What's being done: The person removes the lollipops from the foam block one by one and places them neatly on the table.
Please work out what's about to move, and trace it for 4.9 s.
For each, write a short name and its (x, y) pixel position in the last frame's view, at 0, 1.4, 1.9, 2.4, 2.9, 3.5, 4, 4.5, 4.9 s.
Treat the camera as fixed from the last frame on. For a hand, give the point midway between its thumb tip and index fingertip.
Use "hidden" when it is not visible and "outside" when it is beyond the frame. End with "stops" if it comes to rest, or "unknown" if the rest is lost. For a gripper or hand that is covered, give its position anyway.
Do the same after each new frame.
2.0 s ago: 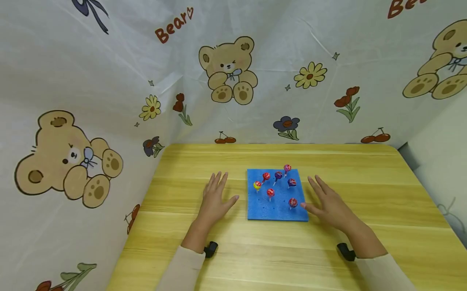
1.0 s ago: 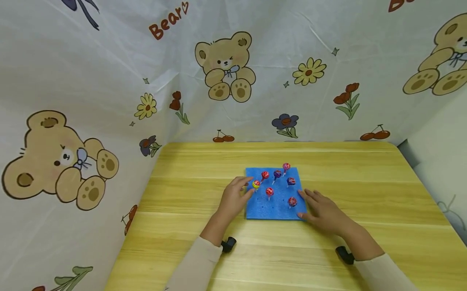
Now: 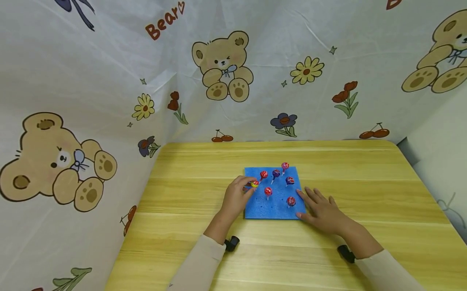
yellow lollipop: (254, 184) (243, 185) (239, 189) (240, 195) stops
left hand: (260, 185) (249, 183) (245, 188) (245, 195) (245, 196) (243, 190) (247, 189) (259, 190) (268, 192)

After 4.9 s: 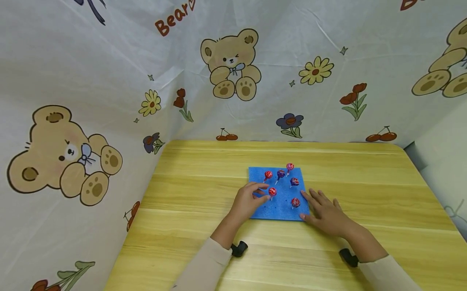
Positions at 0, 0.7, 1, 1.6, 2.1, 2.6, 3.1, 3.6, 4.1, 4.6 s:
pink lollipop: (272, 192) (273, 192) (272, 192) (272, 189) (267, 187) (256, 185) (244, 185) (238, 190) (237, 195) (238, 195)
left hand: (272, 192) (277, 192) (277, 193) (277, 190) (272, 187) (262, 184) (250, 185) (244, 189) (242, 194) (242, 195)

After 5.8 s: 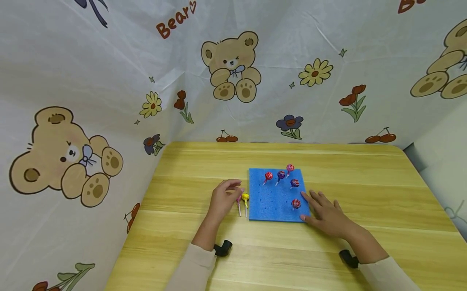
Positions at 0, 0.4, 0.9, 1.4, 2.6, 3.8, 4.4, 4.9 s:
purple lollipop: (296, 205) (296, 205) (296, 205) (296, 205) (296, 203) (295, 202) (287, 199) (276, 198)
left hand: (245, 186) (254, 187) (270, 195) (281, 199) (301, 205) (302, 203) (294, 200) (283, 199)

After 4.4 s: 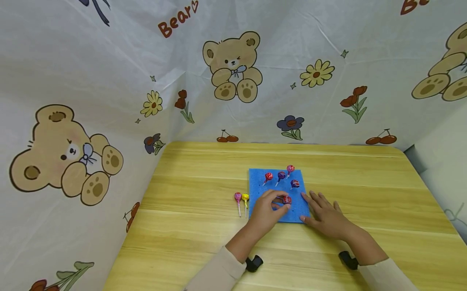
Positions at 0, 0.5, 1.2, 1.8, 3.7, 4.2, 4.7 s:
purple lollipop: (287, 200) (276, 198) (252, 195) (234, 192) (230, 195) stops
left hand: (294, 201) (283, 200) (259, 195) (240, 191) (235, 194) (235, 187) (244, 183)

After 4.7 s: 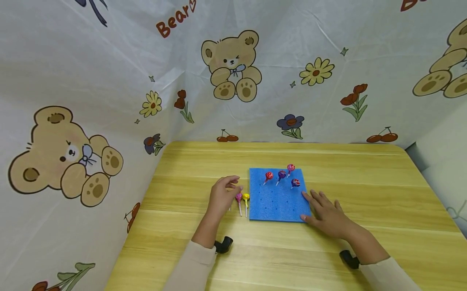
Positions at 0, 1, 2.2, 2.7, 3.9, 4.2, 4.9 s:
red lollipop: (269, 175) (269, 175) (266, 179) (265, 175) (256, 172) (249, 172) (235, 175)
left hand: (244, 183) (266, 178) (273, 178) (272, 174) (263, 171) (256, 171) (242, 174)

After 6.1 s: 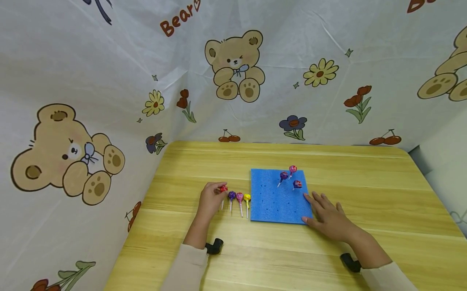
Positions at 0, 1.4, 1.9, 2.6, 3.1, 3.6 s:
red lollipop: (223, 189) (224, 194) (225, 200) (225, 200) hidden hidden
left hand: (230, 188) (230, 194) (230, 189) (235, 185) (243, 185) (252, 188)

